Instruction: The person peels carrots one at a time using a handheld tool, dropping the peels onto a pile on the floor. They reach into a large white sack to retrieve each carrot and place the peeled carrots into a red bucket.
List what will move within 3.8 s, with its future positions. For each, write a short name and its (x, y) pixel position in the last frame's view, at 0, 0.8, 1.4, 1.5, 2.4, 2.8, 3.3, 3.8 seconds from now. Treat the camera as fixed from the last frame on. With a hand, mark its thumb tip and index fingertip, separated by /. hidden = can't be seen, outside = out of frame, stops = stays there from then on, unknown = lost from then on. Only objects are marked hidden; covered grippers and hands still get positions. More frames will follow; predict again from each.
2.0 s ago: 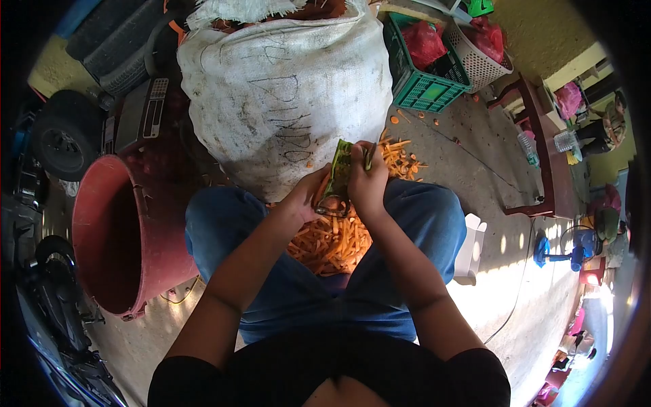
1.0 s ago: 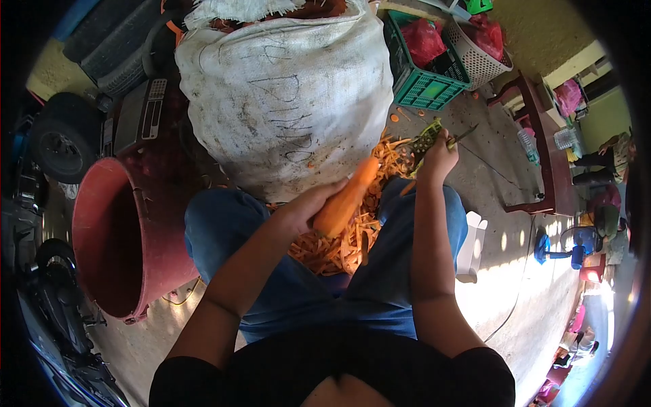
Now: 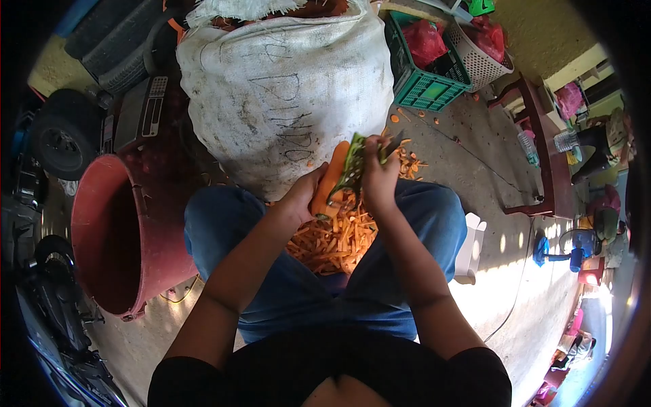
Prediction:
orange carrot: (331, 183) (332, 181) (343, 188) (338, 177) (333, 180) (333, 185) (332, 198) (289, 177)
green handheld peeler: (351, 170) (379, 166) (367, 176) (364, 185) (354, 206) (355, 225) (355, 211) (381, 194)
small green-handled knife: (390, 147) (396, 145) (366, 146) (366, 147) (370, 160) (354, 185) (378, 174) (399, 164)
left hand: (325, 164)/(343, 174) (347, 177)/(341, 175) (351, 201)/(345, 184) (351, 194)/(348, 179) (327, 199)/(326, 173) (329, 209)/(328, 182) (332, 230)/(336, 202) (296, 196)/(283, 176)
right hand: (369, 140)/(364, 144) (384, 145)/(386, 142) (369, 159)/(373, 160) (359, 161)/(362, 159) (355, 169)/(351, 166) (353, 193)/(357, 189) (360, 186)/(363, 183) (389, 170)/(392, 173)

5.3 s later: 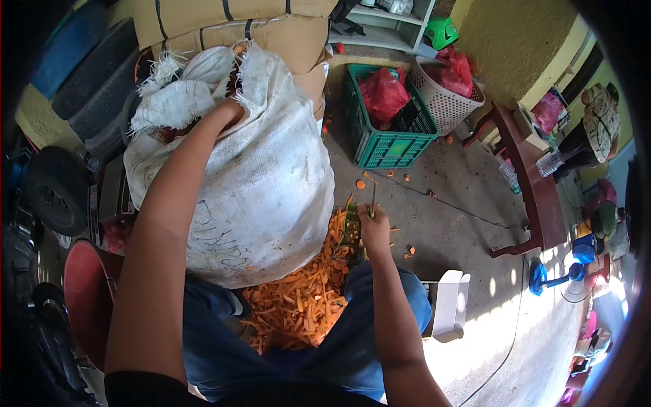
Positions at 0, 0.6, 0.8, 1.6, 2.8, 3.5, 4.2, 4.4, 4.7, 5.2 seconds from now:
orange carrot: hidden (163, 120) (219, 248) (260, 308) (269, 322) (273, 322) (274, 336) (264, 314) (270, 320) (264, 318)
green handheld peeler: (351, 226) (346, 230) (337, 242) (279, 300) (285, 284) (301, 273) (332, 264) (296, 280) (293, 277) (260, 308)
small green-handled knife: (373, 201) (369, 201) (356, 211) (307, 272) (311, 269) (337, 259) (363, 248) (335, 265) (318, 265) (282, 287)
left hand: (251, 101)/(245, 98) (130, 93)/(156, 94) (192, 213)/(215, 218) (257, 292)/(274, 297) (269, 306)/(281, 314) (264, 304)/(278, 312) (270, 317)/(283, 325) (259, 298)/(276, 309) (260, 302)/(276, 309) (257, 294)/(276, 301)
right hand: (361, 205)/(364, 210) (356, 204)/(356, 207) (342, 215)/(340, 218) (283, 280)/(284, 277) (297, 264)/(301, 265) (315, 255)/(318, 256) (353, 241)/(359, 243) (312, 261)/(312, 261) (306, 263)/(309, 259) (266, 285)/(272, 281)

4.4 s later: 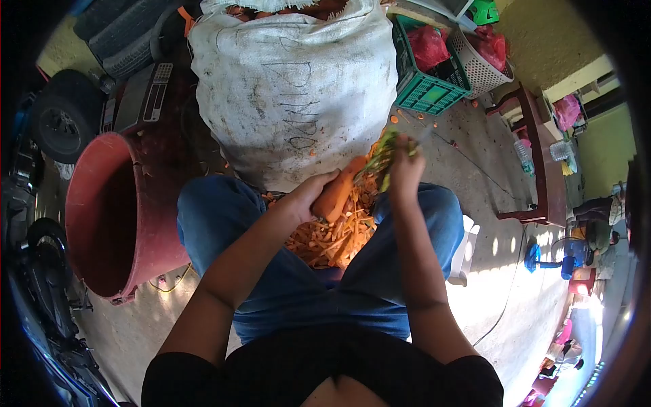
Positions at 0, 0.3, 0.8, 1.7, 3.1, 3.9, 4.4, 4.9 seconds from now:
green handheld peeler: (377, 158) (372, 156) (342, 179) (413, 146) (357, 172) (347, 172) (339, 179) (405, 150)
small green-handled knife: (418, 144) (399, 146) (372, 155) (450, 143) (394, 147) (375, 154) (369, 155) (437, 141)
left hand: (339, 171)/(350, 188) (336, 177)/(348, 189) (334, 168)/(349, 180) (349, 180)/(360, 197) (339, 174)/(352, 183) (327, 172)/(345, 183) (333, 169)/(348, 176) (338, 170)/(350, 180)
right hand: (400, 137)/(395, 141) (388, 143)/(391, 140) (357, 151)/(360, 150) (436, 135)/(430, 138) (374, 145)/(371, 146) (366, 145)/(366, 145) (356, 149)/(356, 149) (428, 132)/(421, 134)

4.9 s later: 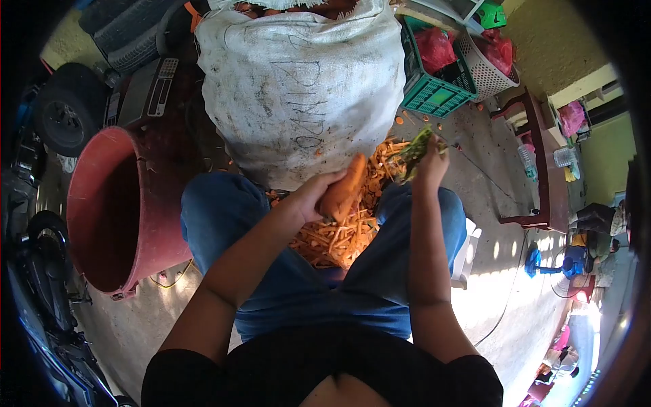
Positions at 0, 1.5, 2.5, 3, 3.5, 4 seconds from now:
orange carrot: (345, 190) (346, 196) (336, 191) (339, 192) (363, 225) (325, 177)
green handheld peeler: (411, 153) (404, 152) (347, 178) (361, 172) (417, 146) (367, 192)
small green-handled knife: (444, 144) (437, 143) (377, 157) (400, 152) (449, 141) (365, 158)
left hand: (344, 171)/(356, 181) (345, 173)/(357, 182) (334, 169)/(351, 175) (339, 170)/(354, 178) (367, 203)/(373, 216) (337, 181)/(330, 158)
right hand: (434, 136)/(427, 137) (426, 134)/(420, 138) (365, 149)/(367, 149) (380, 146)/(377, 147) (439, 128)/(435, 132) (365, 166)/(368, 161)

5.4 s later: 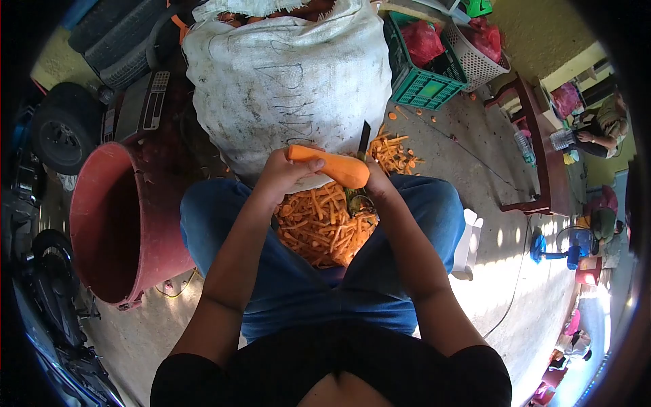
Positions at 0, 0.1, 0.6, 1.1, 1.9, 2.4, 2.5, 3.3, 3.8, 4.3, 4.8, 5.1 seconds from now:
orange carrot: (331, 166) (335, 164) (332, 167) (326, 159) (357, 225) (136, 198) (131, 199) hidden hidden hidden hidden hidden
green handheld peeler: (355, 198) (357, 195) (347, 191) (345, 196) (348, 181) (337, 197) (337, 195) (388, 149) (384, 136) (379, 131) (382, 137) (381, 136)
small green-handled knife: (364, 142) (371, 140) (360, 144) (342, 159) (346, 158) (323, 167) (326, 167) (404, 116) (391, 107) (382, 101) (385, 107) (385, 108)
left hand: (320, 160)/(320, 152) (322, 167)/(321, 157) (331, 187)/(327, 165) (326, 179)/(323, 157) (346, 238)/(361, 217) (143, 207)/(128, 192) (142, 203)/(130, 190) (232, 43)/(235, 31) (303, 19)/(301, 8) (294, 16)/(280, 6) (268, 26)/(277, 14) (272, 26)/(270, 15)
right hand: (346, 160)/(338, 157) (351, 157)/(342, 153) (345, 155)/(343, 155) (341, 169)/(347, 165) (349, 170)/(353, 169) (334, 181)/(334, 171) (337, 178)/(338, 168) (392, 121)/(385, 122) (390, 113)/(391, 118) (383, 108)/(385, 112) (386, 114)/(388, 118) (385, 114)/(387, 118)

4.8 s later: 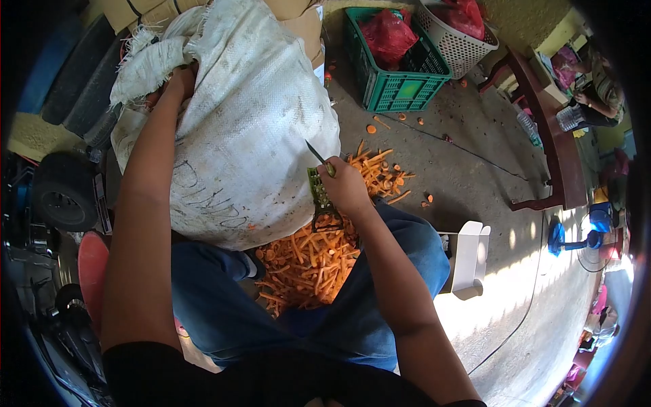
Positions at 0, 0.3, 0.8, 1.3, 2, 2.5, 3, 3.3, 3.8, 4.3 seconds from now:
orange carrot: hidden hidden hidden hidden hidden hidden (145, 103) (235, 231) (260, 245) (262, 244)
green handheld peeler: (321, 197) (322, 195) (319, 198) (324, 207) (321, 200) (322, 200) (322, 203) (322, 206) (314, 201) (306, 200)
small green-handled knife: (320, 158) (322, 157) (319, 161) (320, 170) (314, 161) (314, 161) (319, 167) (332, 168) (325, 170) (316, 161)
left hand: (187, 86)/(194, 67) (192, 84)/(189, 70) (160, 129)/(182, 122) (165, 108)/(164, 96) unknown
right hand: (320, 168)/(328, 169) (321, 167)/(329, 167) (316, 171)/(324, 171) (319, 181)/(328, 177) (316, 173)/(326, 171) (317, 173)/(325, 171) (317, 179)/(324, 176) (317, 178)/(321, 177) (312, 174)/(318, 174) (303, 174)/(309, 174)

